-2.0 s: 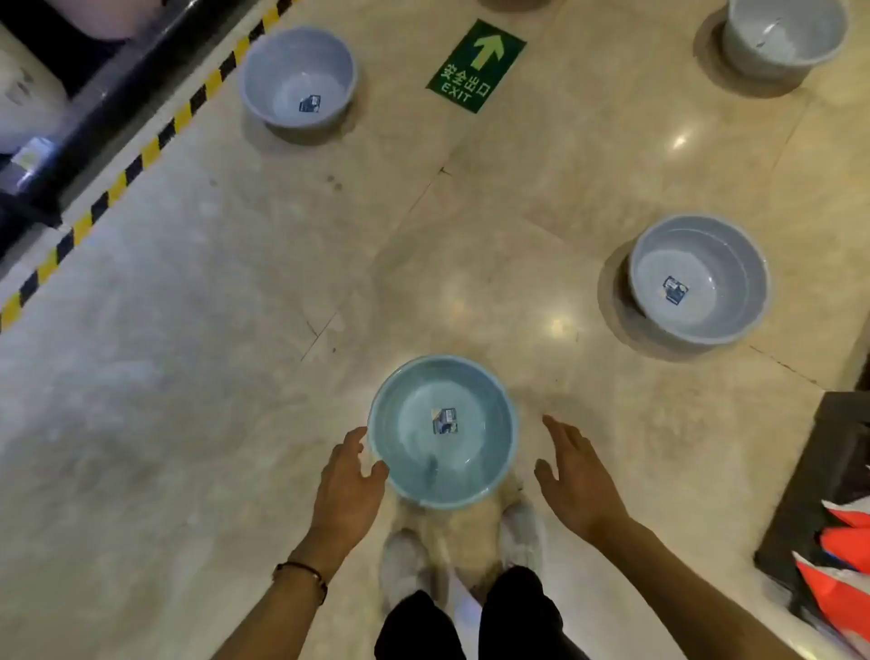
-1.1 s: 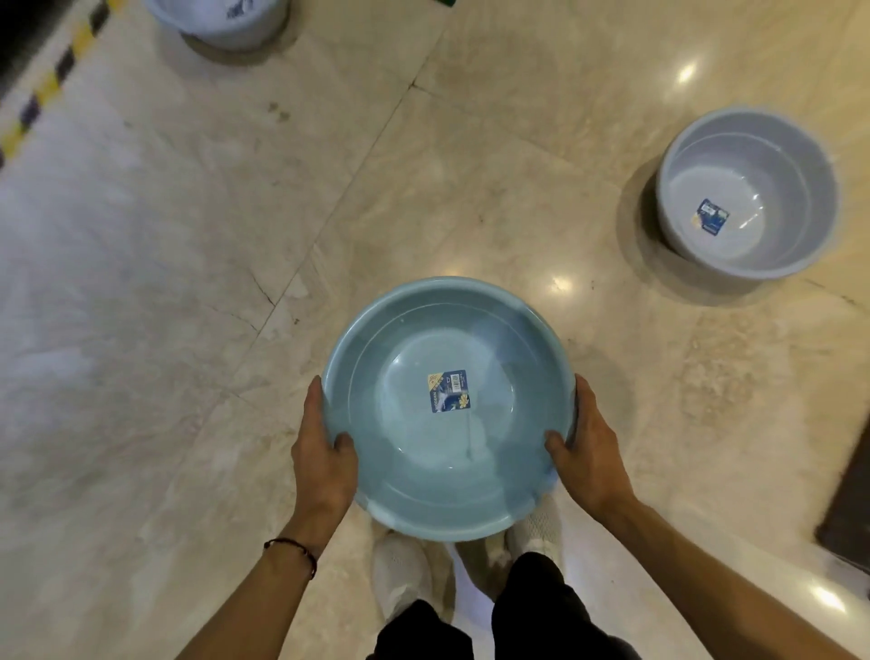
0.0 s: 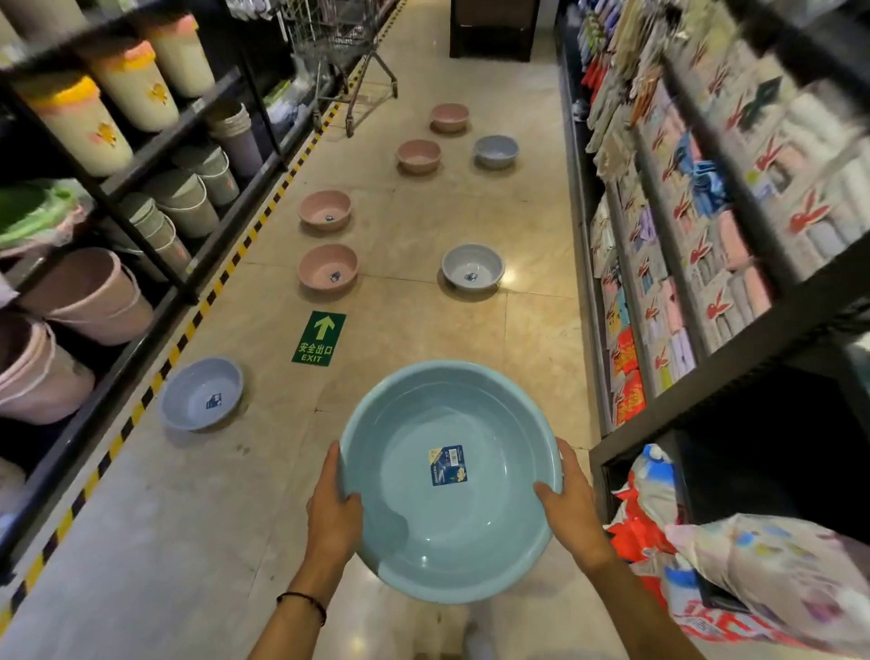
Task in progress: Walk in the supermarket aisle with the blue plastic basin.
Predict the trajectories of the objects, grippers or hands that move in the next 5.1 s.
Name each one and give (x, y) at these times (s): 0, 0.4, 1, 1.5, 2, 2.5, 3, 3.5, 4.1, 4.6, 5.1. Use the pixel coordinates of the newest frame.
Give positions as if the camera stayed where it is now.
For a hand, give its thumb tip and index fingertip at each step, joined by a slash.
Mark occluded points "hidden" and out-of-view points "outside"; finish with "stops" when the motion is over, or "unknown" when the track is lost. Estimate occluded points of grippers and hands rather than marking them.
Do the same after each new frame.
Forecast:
teal-blue plastic basin: (450, 479) (476, 398) (498, 359) (494, 406) (486, 420) (485, 411) (474, 330) (439, 261) (257, 228) (160, 257) (104, 257)
left hand: (351, 499)/(337, 439) (397, 397)/(391, 352) (441, 350)/(443, 324) (452, 401)/(451, 379) (448, 413)/(449, 393) (445, 406)/(446, 386) (423, 332)/(417, 308) (376, 273)/(360, 234) (180, 259)/(155, 218) (78, 294)/(57, 284) (46, 297)/(18, 298)
right hand: (532, 483)/(540, 436) (550, 407)/(556, 378) (541, 365)/(554, 361) (523, 414)/(533, 403) (517, 445)/(526, 424) (519, 433)/(527, 411) (514, 349)/(528, 326) (493, 261)/(504, 230) (321, 209)/(313, 176) (216, 218)/(196, 191) (146, 209)/(133, 204)

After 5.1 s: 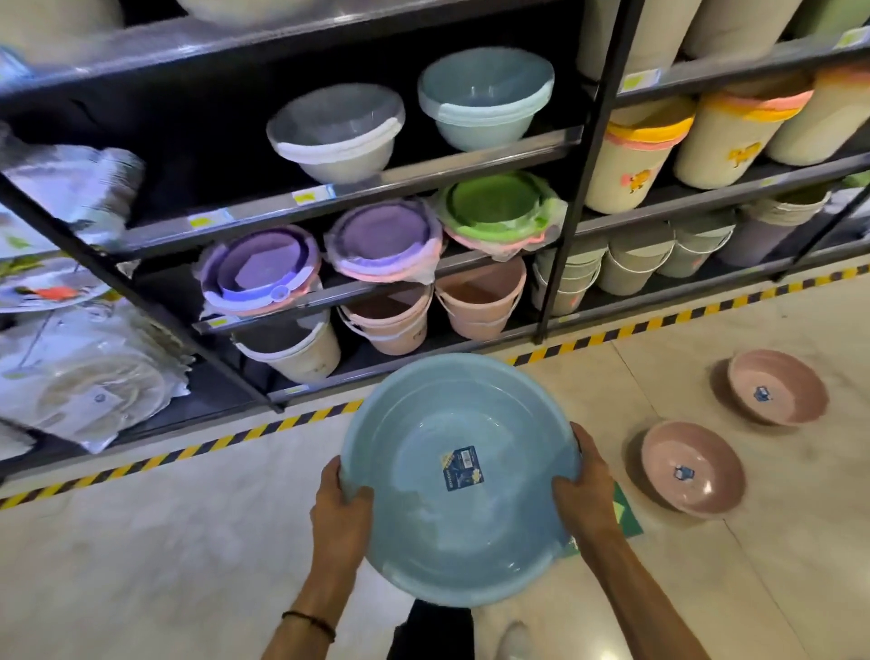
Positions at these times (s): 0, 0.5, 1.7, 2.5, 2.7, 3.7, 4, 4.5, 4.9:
teal-blue plastic basin: (459, 478) (446, 389) (456, 430) (468, 425) (480, 405) (671, 316) (784, 336) (850, 358) (830, 377)
left hand: (364, 497)/(354, 459) (389, 393)/(382, 376) (421, 446)/(415, 429) (425, 441)/(422, 414) (435, 416)/(433, 389) (587, 287)/(595, 258) (691, 288)/(710, 259) (780, 302)/(803, 281) (776, 331)/(791, 317)
right hand: (558, 487)/(558, 429) (504, 404)/(513, 374) (486, 452)/(496, 430) (507, 448)/(511, 420) (521, 428)/(533, 400) (787, 347)/(825, 348) outside outside outside

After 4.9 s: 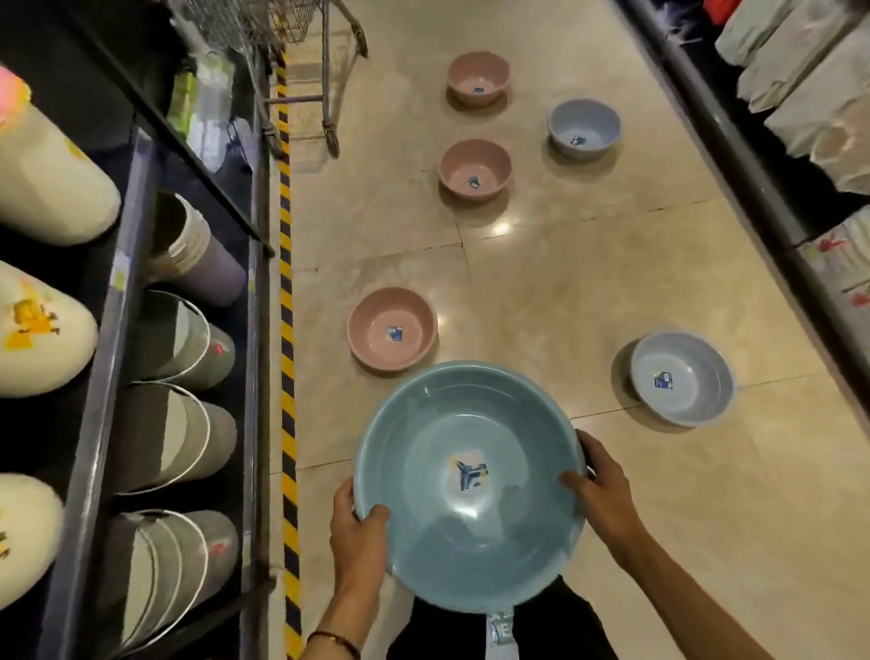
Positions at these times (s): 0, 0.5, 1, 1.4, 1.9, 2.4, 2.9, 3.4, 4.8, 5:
teal-blue plastic basin: (469, 486) (472, 447) (467, 454) (465, 451) (466, 448) (501, 412) (657, 353) outside (782, 329) (744, 350)
left hand: (384, 510)/(365, 472) (422, 466)/(409, 446) (427, 474)/(417, 455) (425, 476)/(415, 454) (427, 477)/(417, 447) (442, 416)/(437, 384) (548, 313)/(548, 259) outside (737, 282)/(733, 281) (698, 315)/(698, 309)
right hand: (564, 482)/(562, 434) (524, 448)/(523, 421) (511, 465)/(513, 437) (503, 463)/(509, 435) (509, 464)/(511, 432) (561, 434)/(571, 401) (747, 436)/(814, 385) outside (816, 384)/(846, 366) (781, 390)/(798, 379)

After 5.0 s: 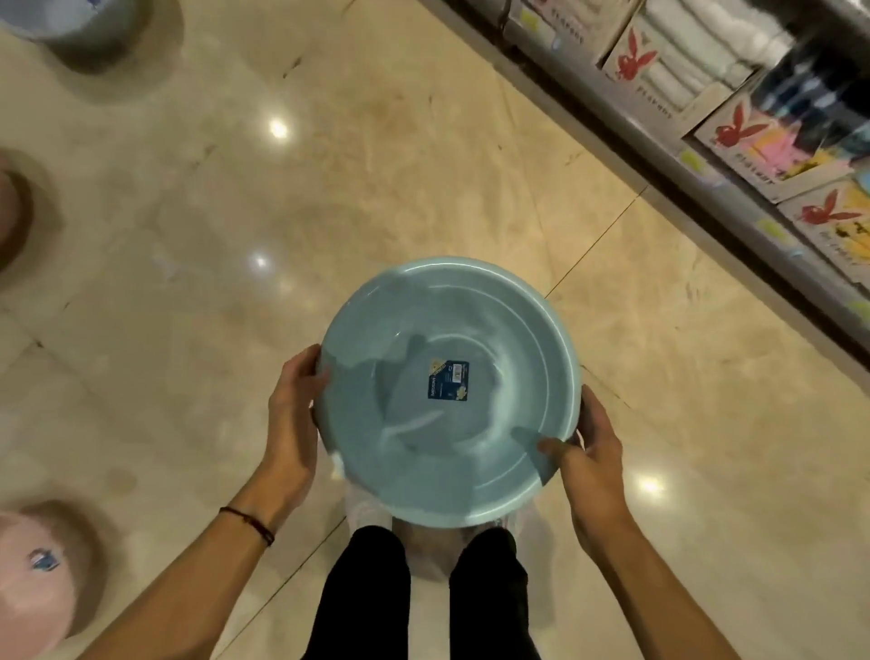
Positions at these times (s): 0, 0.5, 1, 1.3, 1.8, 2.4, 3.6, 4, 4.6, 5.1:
teal-blue plastic basin: (447, 391) (449, 379) (450, 368) (450, 368) (450, 373) (443, 370) hidden hidden hidden hidden
left hand: (327, 377)/(335, 345) (370, 376)/(363, 352) (375, 379)/(364, 351) (384, 383)/(362, 351) (374, 404)/(377, 353) (268, 432)/(223, 317) unknown
right hand: (537, 445)/(564, 378) (515, 425)/(526, 381) (509, 419)/(529, 370) (505, 416)/(526, 368) (507, 421)/(532, 366) (592, 439)/(651, 336) unknown

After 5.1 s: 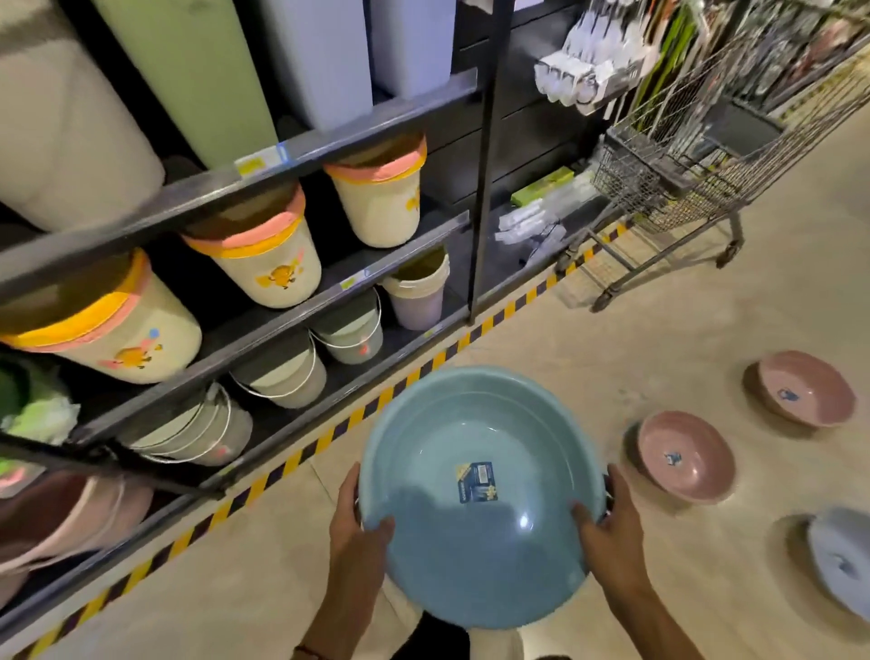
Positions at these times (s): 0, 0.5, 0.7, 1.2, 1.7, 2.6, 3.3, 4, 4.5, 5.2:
teal-blue plastic basin: (483, 495) (465, 441) (465, 451) (456, 463) (457, 467) (468, 452) (522, 348) (811, 396) outside (846, 365)
left hand: (407, 516)/(365, 462) (409, 455)/(397, 431) (410, 461)/(406, 448) (413, 468)/(409, 462) (422, 477)/(415, 469) (435, 473)/(417, 443) (454, 343)/(441, 300) (711, 334)/(715, 284) (819, 328)/(817, 290) (801, 320)/(805, 302)
right hand: (569, 507)/(601, 463) (527, 454)/(530, 426) (519, 463)/(520, 437) (499, 481)/(499, 454) (490, 482)/(495, 459) (512, 467)/(517, 437) (595, 376)/(625, 348) outside outside outside

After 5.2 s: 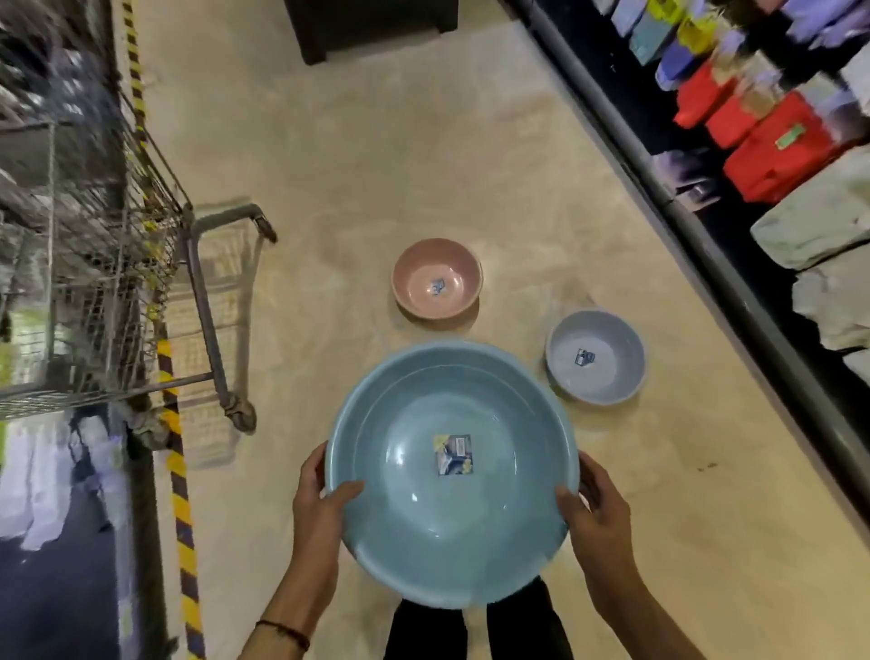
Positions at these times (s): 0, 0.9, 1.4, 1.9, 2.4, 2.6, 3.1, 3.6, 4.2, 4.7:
teal-blue plastic basin: (453, 472) (463, 453) (460, 454) (460, 454) (475, 454) (496, 440) (639, 399) outside outside (804, 204)
left hand: (362, 484)/(336, 442) (417, 464)/(405, 448) (419, 466)/(406, 448) (419, 474)/(406, 449) (427, 474)/(419, 435) (437, 454)/(438, 409) (520, 396)/(535, 315) (841, 333)/(847, 177) outside (697, 200)/(710, 133)
right hand: (558, 493)/(565, 455) (515, 464)/(515, 443) (508, 469)/(509, 448) (505, 470)/(511, 447) (524, 472)/(532, 446) (551, 470)/(563, 440) (727, 468)/(780, 428) outside outside outside

